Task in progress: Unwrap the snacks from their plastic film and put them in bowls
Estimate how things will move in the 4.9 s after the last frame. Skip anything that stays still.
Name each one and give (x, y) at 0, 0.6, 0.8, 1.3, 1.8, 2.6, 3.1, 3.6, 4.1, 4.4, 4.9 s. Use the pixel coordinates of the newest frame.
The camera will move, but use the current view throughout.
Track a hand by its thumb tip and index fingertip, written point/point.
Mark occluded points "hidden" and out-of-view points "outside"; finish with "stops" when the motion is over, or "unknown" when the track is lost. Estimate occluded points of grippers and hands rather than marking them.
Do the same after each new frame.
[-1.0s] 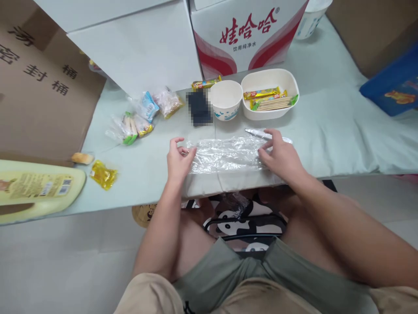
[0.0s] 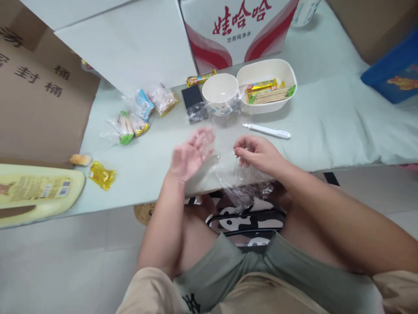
clear plastic film: (225, 155) (215, 152) (216, 154) (222, 143) (223, 160) (221, 155) (221, 159) (222, 146) (226, 142) (227, 153) (218, 70)
left hand: (195, 144)/(205, 133) (207, 152)/(200, 146) (208, 154)/(205, 147) (211, 155)/(209, 148) (211, 147)/(207, 147) (214, 145)/(213, 146) (201, 150)/(204, 151) (210, 150)/(195, 132) (231, 151)/(226, 146) (230, 156)/(224, 155) (217, 144)/(216, 144)
right hand: (232, 154)/(232, 154) (231, 150)/(232, 146) (229, 150)/(225, 143) (235, 153)/(225, 148) (248, 154)/(227, 143) (229, 154)/(227, 149) (249, 133)/(236, 149) (235, 147)/(237, 142) (229, 149)/(230, 146) (229, 156)/(232, 139) (225, 83)/(226, 79)

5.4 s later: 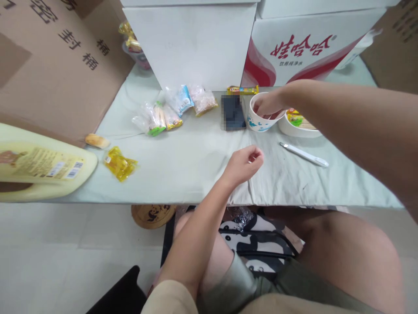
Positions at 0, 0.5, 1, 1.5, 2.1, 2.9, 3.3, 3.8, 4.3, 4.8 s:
clear plastic film: (281, 97) (273, 105) (266, 111) stops
clear plastic film: (205, 100) (205, 100) (202, 112) (267, 150) (238, 140) (256, 151) (255, 151) (245, 155) (253, 154) (244, 152)
yellow snack packet: (206, 105) (206, 105) (202, 115) (265, 151) (236, 142) (252, 152) (255, 154) (253, 159) (257, 165) (250, 160)
white craft knife: (304, 154) (304, 154) (304, 154) (304, 154) (299, 146) (296, 149) (306, 153) stops
left hand: (261, 158)/(261, 161) (260, 157)/(259, 160) (255, 157)/(256, 160) (260, 146)/(255, 142) (239, 147)/(232, 130) (251, 157)/(248, 139) (251, 159)/(251, 151) (232, 138)/(227, 141) (247, 149)/(237, 147) (231, 149)/(221, 132)
right hand: (258, 118)/(259, 119) (213, 121)/(201, 110) (215, 123)/(201, 110) (266, 166)/(271, 156) (297, 151)/(292, 149) (294, 151)/(287, 149) (283, 155)/(277, 147) (263, 171)/(252, 154) (261, 165)/(255, 147) (275, 157)/(268, 159)

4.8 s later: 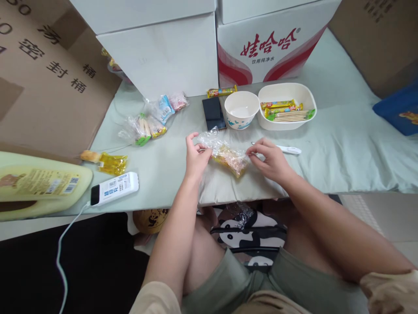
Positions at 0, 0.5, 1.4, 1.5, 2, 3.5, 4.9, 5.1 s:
clear plastic film: (223, 153) (224, 150) (230, 159) (231, 170) (231, 171) (234, 168) stops
yellow snack packet: (229, 160) (224, 151) (231, 156) (230, 158) (234, 156) (313, 86) (285, 105) (285, 105)
left hand: (210, 151)/(200, 136) (205, 148)/(197, 137) (189, 145)/(193, 150) (194, 151)/(199, 154) (220, 164)/(220, 155) (212, 143)/(209, 146) (216, 157)/(208, 137) (214, 154)/(206, 137)
right hand: (251, 154)/(246, 157) (254, 154)/(252, 140) (270, 157)/(258, 162) (265, 158)/(258, 163) (249, 167)/(242, 165) (304, 96)/(309, 79) (261, 150)/(264, 154) (269, 139)/(273, 142)

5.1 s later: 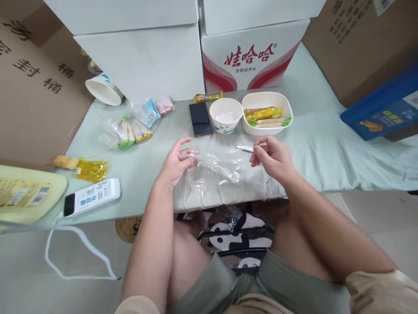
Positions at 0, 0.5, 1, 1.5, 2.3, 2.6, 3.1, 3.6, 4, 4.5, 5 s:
clear plastic film: (219, 172) (222, 170) (224, 169) (228, 174) (230, 171) (236, 189) (225, 171) (227, 168) (227, 172) (232, 181) (233, 161)
left hand: (198, 160)/(192, 142) (189, 142)/(186, 146) (195, 156)/(182, 140) (198, 169)/(196, 164) (198, 139)/(193, 147) (220, 152)/(213, 156) (204, 149)/(199, 145) (221, 161)/(197, 137) (218, 172)/(221, 162) (226, 171)/(215, 151) (224, 162)/(216, 153)
right hand: (249, 145)/(253, 148) (258, 145)/(264, 130) (255, 153)/(257, 134) (262, 160)/(258, 156) (264, 161)/(263, 148) (239, 179)/(233, 162) (239, 171)/(242, 171) (240, 160)/(244, 139) (240, 170)/(231, 159) (243, 162)/(242, 147) (238, 160)/(245, 159)

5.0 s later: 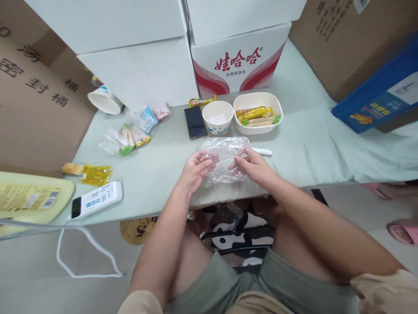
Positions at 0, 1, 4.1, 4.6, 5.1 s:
clear plastic film: (225, 160) (225, 157) (220, 117) stops
clear plastic film: (144, 119) (144, 119) (208, 149) (223, 154) (209, 148)
blue snack packet: (148, 119) (148, 119) (218, 140) (218, 153) (204, 146)
white craft knife: (256, 150) (256, 150) (256, 150) (256, 150) (247, 147)
left hand: (216, 161)/(210, 153) (214, 162)/(205, 149) (210, 151)/(212, 150) (227, 161)/(214, 143) (211, 152)/(196, 139)
right hand: (229, 158)/(236, 157) (237, 160)/(241, 147) (225, 144)/(231, 141) (229, 160)/(233, 141) (243, 149)/(240, 140)

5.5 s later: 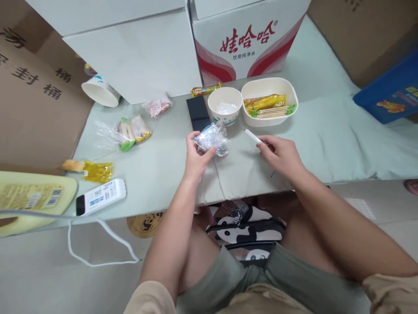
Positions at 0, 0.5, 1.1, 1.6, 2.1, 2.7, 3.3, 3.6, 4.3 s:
clear plastic film: (213, 140) (201, 131) (219, 147) (217, 156) (220, 158) (214, 178) (217, 183) (221, 172) (222, 167)
blue snack packet: (209, 140) (199, 132) (220, 152) (227, 157) (227, 157) (225, 163) (234, 161) (271, 130) (274, 86)
white craft knife: (263, 145) (237, 156) (269, 143) stops
left hand: (217, 147)/(200, 134) (208, 141)/(186, 131) (213, 147)/(207, 147) (198, 150)/(197, 149) (198, 147)/(199, 144) (184, 169)/(195, 177) (212, 152)/(211, 157) (200, 149)/(200, 153) (206, 144)/(206, 150)
right hand: (256, 146)/(251, 146) (237, 158)/(233, 165) (259, 150)/(250, 137) (238, 159)/(238, 153) (248, 157)/(244, 148) (246, 171)/(243, 167) (240, 171)/(227, 150) (267, 140)/(267, 111) (290, 81)/(279, 82)

